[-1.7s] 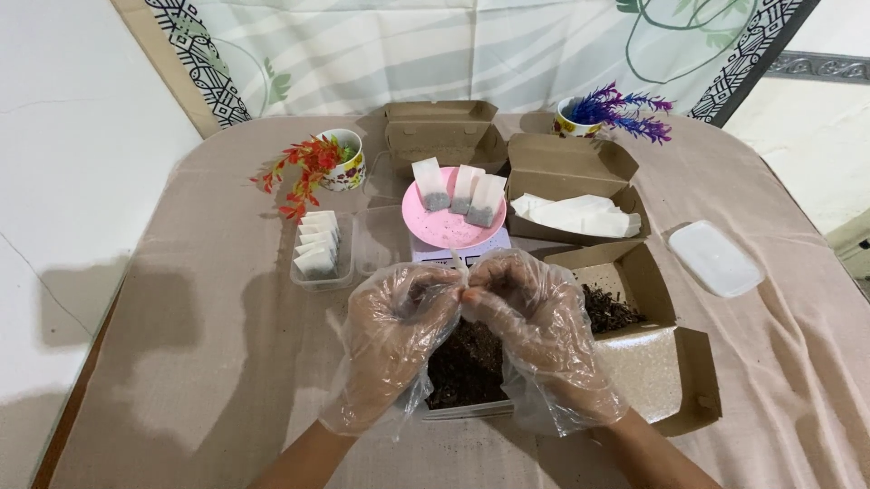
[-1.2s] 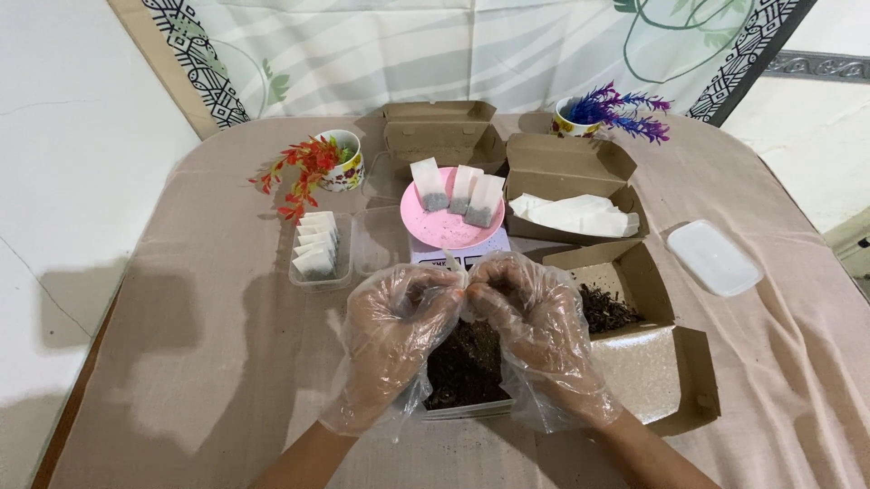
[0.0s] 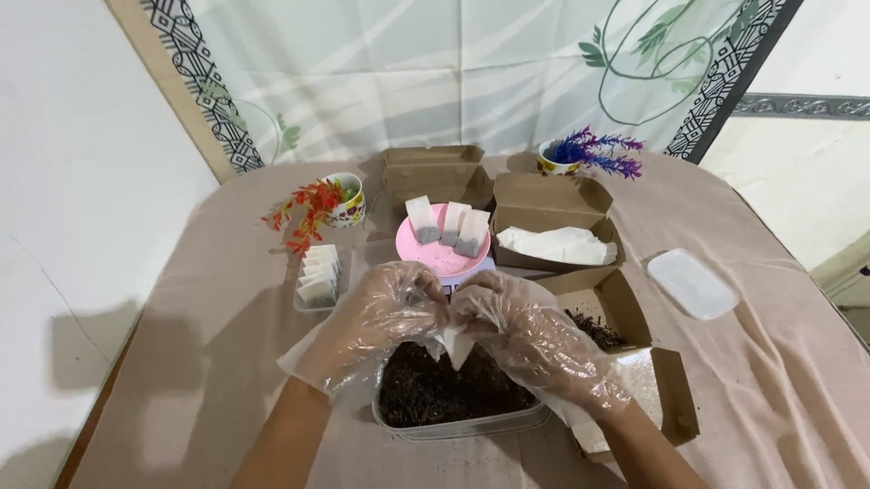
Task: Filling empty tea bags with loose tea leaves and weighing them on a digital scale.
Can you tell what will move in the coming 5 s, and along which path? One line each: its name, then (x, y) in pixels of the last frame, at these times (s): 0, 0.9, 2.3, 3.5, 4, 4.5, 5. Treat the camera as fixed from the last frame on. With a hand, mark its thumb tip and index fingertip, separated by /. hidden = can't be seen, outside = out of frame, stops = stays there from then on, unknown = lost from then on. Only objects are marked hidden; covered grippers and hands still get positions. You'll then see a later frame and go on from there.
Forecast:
white paper tea bag: (455, 340) (473, 273) (450, 283) (438, 291) (440, 292) (437, 298) (456, 312)
left hand: (412, 283)/(445, 298) (469, 286)/(439, 296) (430, 290)/(444, 285) (411, 326)/(426, 306) (398, 331)/(411, 298) (384, 360)/(404, 301) (404, 361)/(421, 315)
right hand: (477, 316)/(461, 295) (483, 287)/(488, 264) (464, 302)/(475, 278) (483, 375)/(469, 346) (478, 374)/(476, 352) (480, 360)/(475, 357) (477, 322)/(474, 317)

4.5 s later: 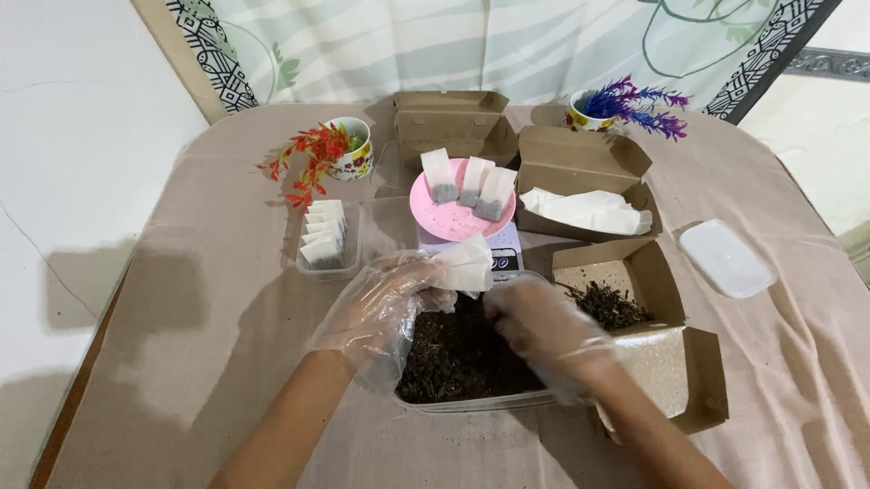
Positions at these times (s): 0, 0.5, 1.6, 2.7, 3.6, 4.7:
white paper tea bag: (464, 266) (480, 281) (470, 277) (471, 279) (479, 286) (465, 271)
left hand: (402, 333)/(426, 268) (421, 332)/(442, 283) (416, 328)/(435, 275) (431, 324)/(449, 273) (446, 311)/(460, 287) (447, 275)/(456, 261)
right hand: (504, 334)/(497, 329) (509, 295)/(504, 289) (533, 306)/(524, 315) (506, 305)/(506, 298) (528, 294)/(515, 288) (504, 331)/(498, 330)

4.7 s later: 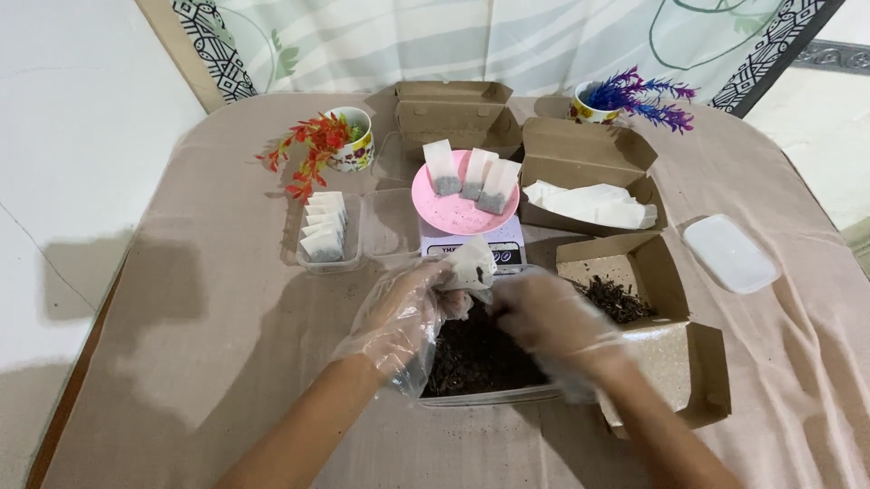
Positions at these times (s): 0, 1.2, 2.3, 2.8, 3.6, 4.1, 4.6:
white paper tea bag: (468, 266) (486, 282) (504, 279) (487, 286) (487, 276) stops
left hand: (450, 271)/(459, 256) (453, 307)/(463, 278) (480, 308)/(494, 298) (494, 295)/(476, 282) (499, 294)/(479, 291) (494, 288)/(477, 288) (509, 284)/(485, 299)
right hand: (507, 327)/(501, 326) (526, 295)/(526, 287) (495, 305)/(498, 289) (492, 322)/(485, 304) (496, 303)/(494, 300) (487, 286)/(485, 278) (486, 292)/(489, 287)

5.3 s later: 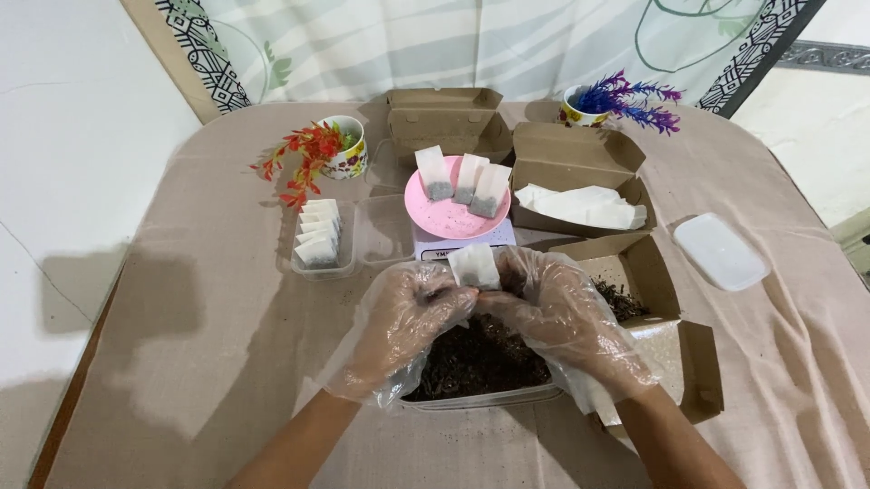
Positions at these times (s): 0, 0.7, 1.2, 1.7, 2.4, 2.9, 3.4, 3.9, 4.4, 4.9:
white paper tea bag: (474, 269) (480, 279) (505, 315) (500, 311) (488, 302) (479, 276) (476, 264) (472, 286) (473, 293) (486, 289)
left hand: (474, 281)/(450, 304) (477, 285)/(471, 290) (463, 279)/(461, 278) (462, 278)/(460, 276) (455, 273)/(449, 276) (467, 274)/(452, 285) (469, 266)/(452, 276) (470, 275)/(446, 299) (465, 289)/(456, 289) (500, 306)/(480, 314)
right hand: (467, 295)/(469, 279) (489, 293)/(483, 290) (515, 316)/(511, 305) (520, 315)/(509, 309) (499, 313)/(490, 303) (480, 297)/(484, 296) (481, 285)/(485, 296) (497, 315)/(475, 321) (500, 311)/(482, 303) (502, 289)/(499, 294)

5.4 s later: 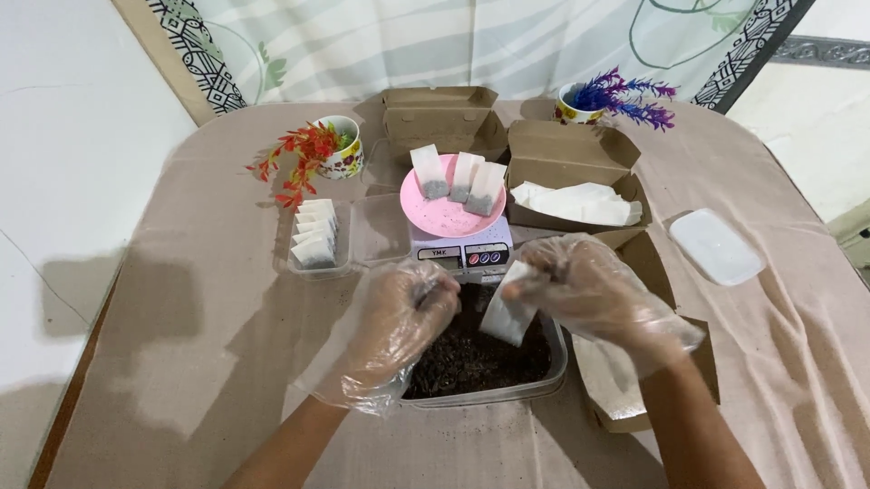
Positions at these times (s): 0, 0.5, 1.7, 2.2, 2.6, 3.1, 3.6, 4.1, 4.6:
white paper tea bag: (510, 304) (505, 288) (478, 258) (480, 264) (463, 265) (470, 269) (477, 266) (479, 269) (466, 254)
left hand: (453, 302)/(461, 299) (471, 297)/(464, 286) (455, 274)/(454, 276) (487, 291)/(463, 248) (466, 272)/(440, 259) (473, 278)/(446, 274) (471, 289)/(443, 289) (473, 289)/(449, 286) (474, 284)/(451, 259)
right hand: (518, 289)/(516, 293) (502, 272)/(510, 287) (467, 283)/(460, 250) (479, 266)/(478, 260) (463, 264)/(475, 261) (481, 257)/(495, 256) (477, 260)/(473, 254) (479, 261)/(492, 247) (461, 285)/(461, 249)

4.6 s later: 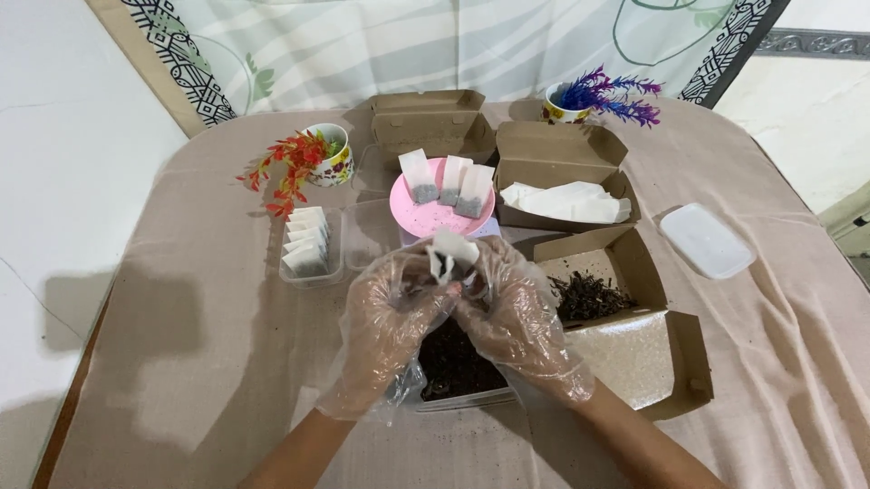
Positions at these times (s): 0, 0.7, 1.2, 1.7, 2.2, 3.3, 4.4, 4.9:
white paper tea bag: (451, 257) (449, 255) (461, 286) (473, 222) (401, 200) (392, 199) stops
filled white tea bag: (419, 177) (419, 177) (419, 177) (419, 177) hidden (432, 169) (417, 274) (419, 280)
left hand: (462, 286)/(439, 262) (446, 256)/(440, 261) (472, 308)/(468, 303) (442, 294)/(436, 321) (431, 275)/(388, 318) (421, 265)/(412, 254) (411, 261)/(399, 272) (415, 261)/(420, 262)
right hand: (451, 287)/(450, 251) (452, 264)/(448, 264) (468, 279)/(469, 280) (478, 191)/(479, 211) (400, 181)/(390, 194) (436, 145)/(438, 151) (413, 252)/(417, 239) (417, 257)/(420, 249)

